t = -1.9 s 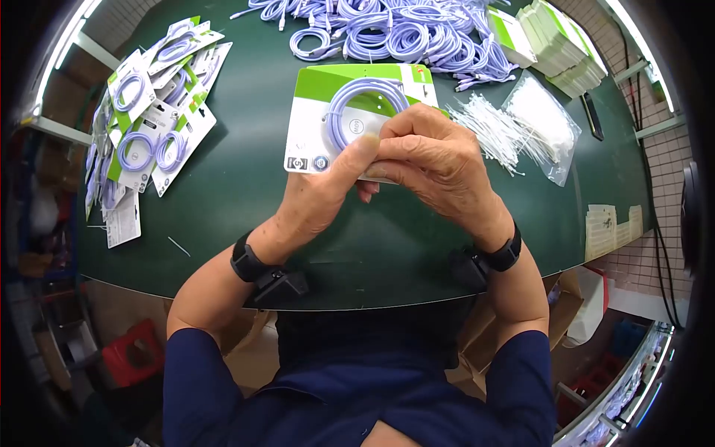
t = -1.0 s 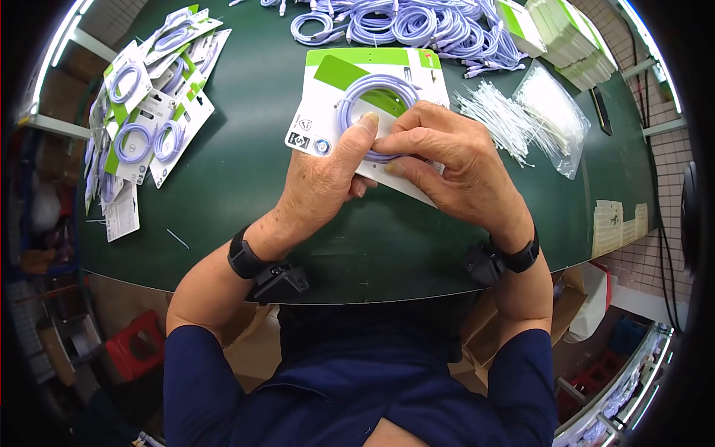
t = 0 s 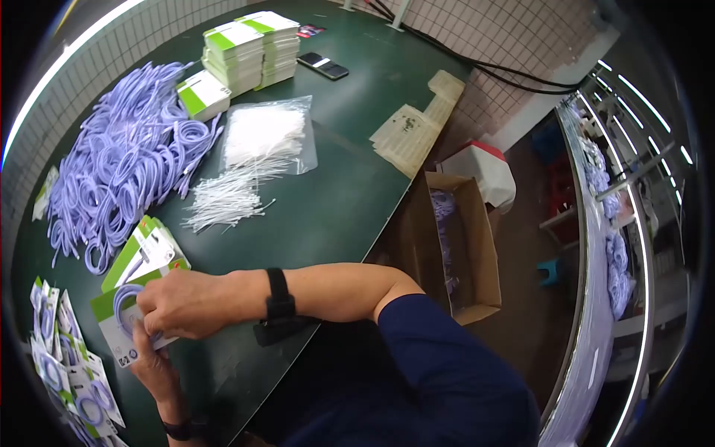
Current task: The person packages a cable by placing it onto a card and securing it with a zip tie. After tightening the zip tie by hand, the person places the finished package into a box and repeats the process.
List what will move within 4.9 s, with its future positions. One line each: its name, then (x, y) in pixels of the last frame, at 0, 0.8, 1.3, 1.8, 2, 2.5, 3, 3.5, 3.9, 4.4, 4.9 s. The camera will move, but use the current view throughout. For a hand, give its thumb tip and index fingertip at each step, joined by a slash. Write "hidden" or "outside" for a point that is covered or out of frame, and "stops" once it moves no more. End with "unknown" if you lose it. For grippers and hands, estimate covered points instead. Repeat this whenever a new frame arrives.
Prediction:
green and white packaging card: (132, 318) (125, 294) (121, 289) (124, 292) (125, 293) (144, 315) (170, 365) (199, 362) (203, 369) (202, 370) (206, 375)
coiled lavender cable: (136, 310) (105, 304) (103, 297) (104, 300) (105, 303) (134, 318) (182, 352) (219, 343) stops
white zip tie: hidden hidden hidden hidden hidden hidden (157, 178) (158, 253) (154, 295) (152, 303) (154, 319)
left hand: (131, 324)/(137, 317) (131, 323)/(101, 307) (124, 319)/(100, 308) (129, 321)/(104, 309) (135, 316)/(107, 302) (133, 332)/(120, 320) (174, 363)/(159, 350) (193, 368)/(181, 351) (194, 373)/(185, 358) stops
right hand: (168, 336)/(162, 330) (206, 197)/(206, 193) (202, 199)/(201, 196) (198, 194)/(195, 191) (200, 193)/(198, 194) (198, 183)/(197, 181) (155, 184)/(153, 179) (146, 238)/(141, 232) (143, 277)/(132, 274) (161, 310)/(145, 308) (160, 335)/(154, 326)

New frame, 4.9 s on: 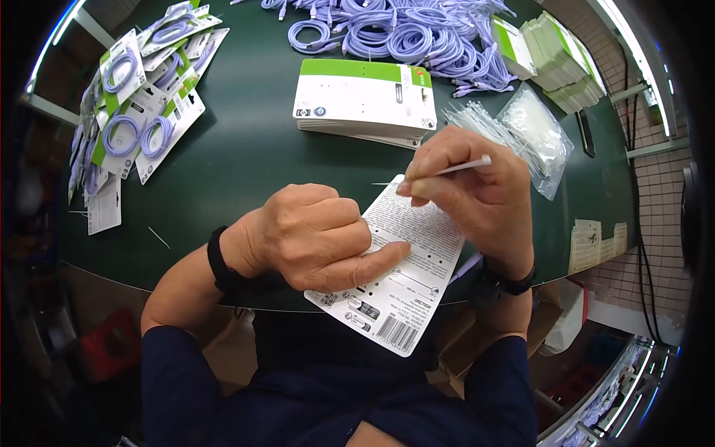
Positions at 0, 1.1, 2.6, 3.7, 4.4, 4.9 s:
green and white packaging card: (391, 268) (390, 275) (384, 95) (382, 98) (396, 92) (393, 92)
coiled lavender cable: (467, 266) (463, 270) (383, 93) (391, 101) (402, 95) (400, 96)
white zip tie: (436, 173) (413, 222) (374, 149) (373, 150) (389, 172) (392, 182)
left hand: (366, 252)/(397, 241) (377, 253)/(401, 240) (373, 105)/(370, 109) (367, 109)/(374, 105) (382, 111)/(383, 107) (379, 109)/(380, 102)
right hand: (412, 189)/(425, 177) (396, 229)/(396, 220) (387, 156)/(384, 149) (382, 152)/(389, 147) (389, 157)/(392, 150) (380, 163)/(389, 159)

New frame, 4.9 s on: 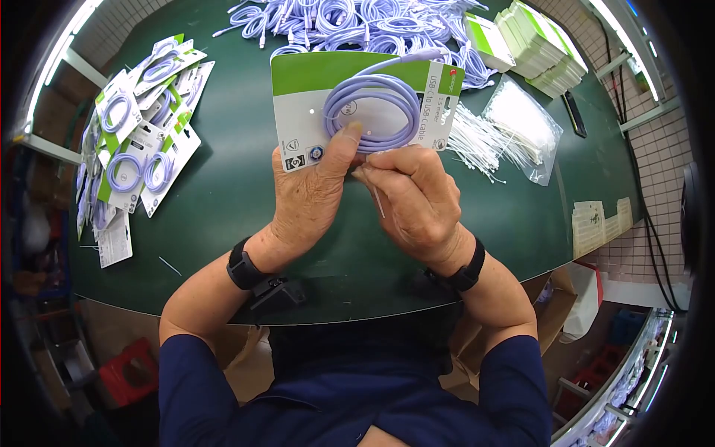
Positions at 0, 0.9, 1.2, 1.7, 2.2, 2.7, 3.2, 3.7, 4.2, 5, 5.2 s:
green and white packaging card: (365, 108) (362, 105) (366, 107) (381, 121) (378, 113) (374, 108) (378, 118) (380, 117) (387, 116) (403, 114) (416, 142)
coiled lavender cable: (372, 112) (365, 108) (368, 110) (383, 122) (382, 118) (383, 118) (387, 122) (386, 124) (388, 126) (389, 124) (407, 152)
white zip tie: (374, 192) (382, 196) (382, 198) (385, 140) (381, 150) (377, 159) (378, 169) (376, 171) (377, 173) (379, 171) (392, 190)
left hand: (353, 127)/(355, 119) (347, 123)/(338, 88) (348, 129)/(341, 95) (372, 152)/(383, 139) (372, 152)/(377, 140) (367, 156)/(373, 133) (373, 159)/(374, 135) (369, 148)/(375, 131) (375, 158)/(381, 136) (364, 132)/(373, 122) (381, 161)/(388, 145)
right hand: (362, 177)/(367, 172) (361, 189)/(374, 186) (357, 191)/(375, 186) (390, 143)/(400, 135) (389, 164)/(373, 152) (391, 178)/(379, 175) (386, 157)/(385, 150) (387, 156)/(383, 149) (386, 162)/(386, 158) (480, 105)/(472, 87) (448, 135)/(409, 115)

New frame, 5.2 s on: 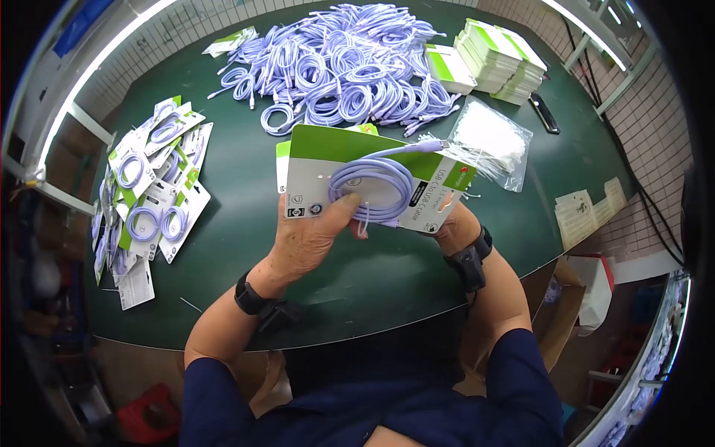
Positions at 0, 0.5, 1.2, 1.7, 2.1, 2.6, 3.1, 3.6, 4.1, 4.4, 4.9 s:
green and white packaging card: (377, 179) (387, 193) (379, 191) (361, 188) (345, 187) (337, 220) (339, 219) (340, 218) (339, 218) (342, 216) (357, 230)
coiled lavender cable: (371, 188) (382, 200) (367, 197) (350, 198) (335, 193) (331, 226) (339, 224) (343, 223) (343, 224) (345, 226) (356, 237)
white zip tie: (365, 219) (373, 225) hidden hidden (336, 212) (339, 223) (342, 233) (338, 202) (340, 202) (344, 202) (354, 214)
left hand: (352, 198)/(356, 185) (366, 209)/(369, 191) (360, 209)/(359, 185) (346, 208)/(342, 176) (318, 209)/(307, 179) (322, 232)/(322, 201) (326, 224)/(331, 204) (327, 221)/(328, 215) (327, 221)/(328, 217) (329, 221)/(330, 218) (338, 234)/(338, 230)
right hand: (404, 168)/(372, 158) (388, 169)/(361, 158) (381, 183)/(379, 176) (408, 163)/(399, 164) (381, 193)/(390, 177) (370, 218)/(374, 200) (357, 216)/(353, 205) (360, 218)/(354, 208) (359, 219)/(354, 208) (380, 193)/(376, 181) (440, 177)/(445, 169)

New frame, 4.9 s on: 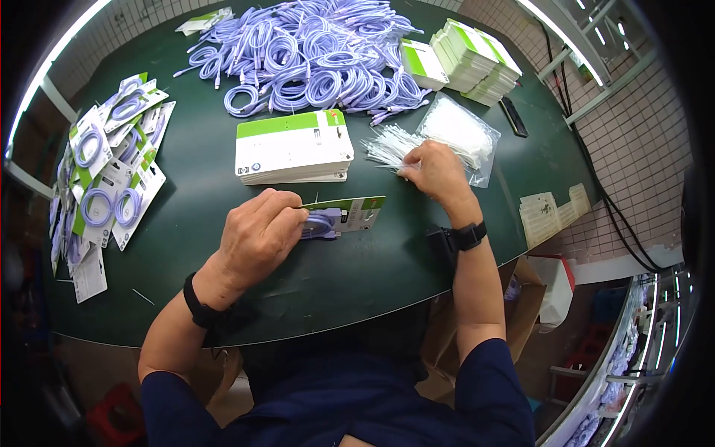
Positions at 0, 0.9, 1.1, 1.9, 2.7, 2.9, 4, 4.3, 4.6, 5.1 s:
green and white packaging card: (318, 217) (321, 222) (326, 227) (325, 227) (339, 230) (338, 232) hidden hidden (337, 232) (335, 236)
coiled lavender cable: (317, 223) (324, 228) (327, 232) (328, 232) (336, 236) (337, 237) hidden hidden (337, 239) (337, 242)
white zip tie: (316, 199) (322, 202) (325, 206) (325, 206) (333, 211) (334, 211) hidden hidden hidden hidden
white zip tie: hidden (416, 134) (404, 139) (352, 166) (348, 168) (338, 177) (328, 190) (330, 190) (328, 212) (327, 245)
left hand: (298, 220)/(299, 215) (303, 224)/(304, 221) (305, 227)/(306, 224) (306, 228)/(308, 226) (312, 233)/(315, 228) (314, 232)/(315, 232) unknown
right hand: (406, 168)/(411, 161) (413, 140)/(415, 139) (401, 132)/(399, 128) (345, 162)/(337, 164) (342, 161)/(338, 163) (334, 171)/(333, 172) (323, 190)/(323, 191) (325, 189)/(325, 189) (323, 202)/(321, 201) (323, 210)/(315, 219)

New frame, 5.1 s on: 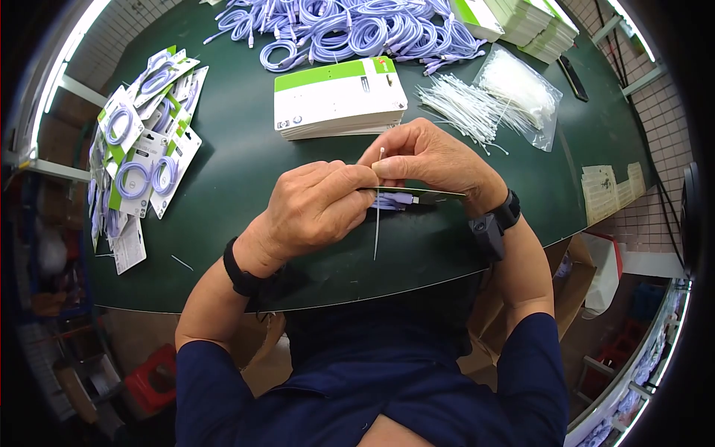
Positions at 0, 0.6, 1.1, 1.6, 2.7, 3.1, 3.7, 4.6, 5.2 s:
green and white packaging card: (387, 194) (386, 193) (375, 198) (357, 197) (364, 204) (364, 205) (356, 202) (344, 194) (339, 196)
coiled lavender cable: (389, 201) (388, 201) (362, 205) (353, 197) (361, 203) (361, 204) (351, 201) (334, 198) (329, 200)
white zip tie: hidden hidden (368, 223) (357, 220) (373, 225) (373, 226) (363, 224) (349, 224) (344, 224)
white zip tie: (378, 205) (378, 219) (368, 172) (351, 154) (351, 153) (351, 150) (376, 183) (347, 176) (346, 176)
left hand: (359, 196)/(363, 195) (361, 194)/(358, 197) (347, 192)/(349, 179) (341, 180)/(338, 170) (346, 189)/(345, 179) (347, 187)/(346, 178) (340, 180)/(347, 169) (321, 179)/(340, 164) (319, 182)/(337, 167)
right hand: (373, 165)/(363, 175) (371, 169)/(358, 170) (400, 129)/(385, 116) (365, 181)/(349, 155) (349, 148)/(353, 142) (350, 148)/(354, 142) (366, 179)/(346, 171) (359, 189)/(354, 196) (353, 188)/(346, 191)

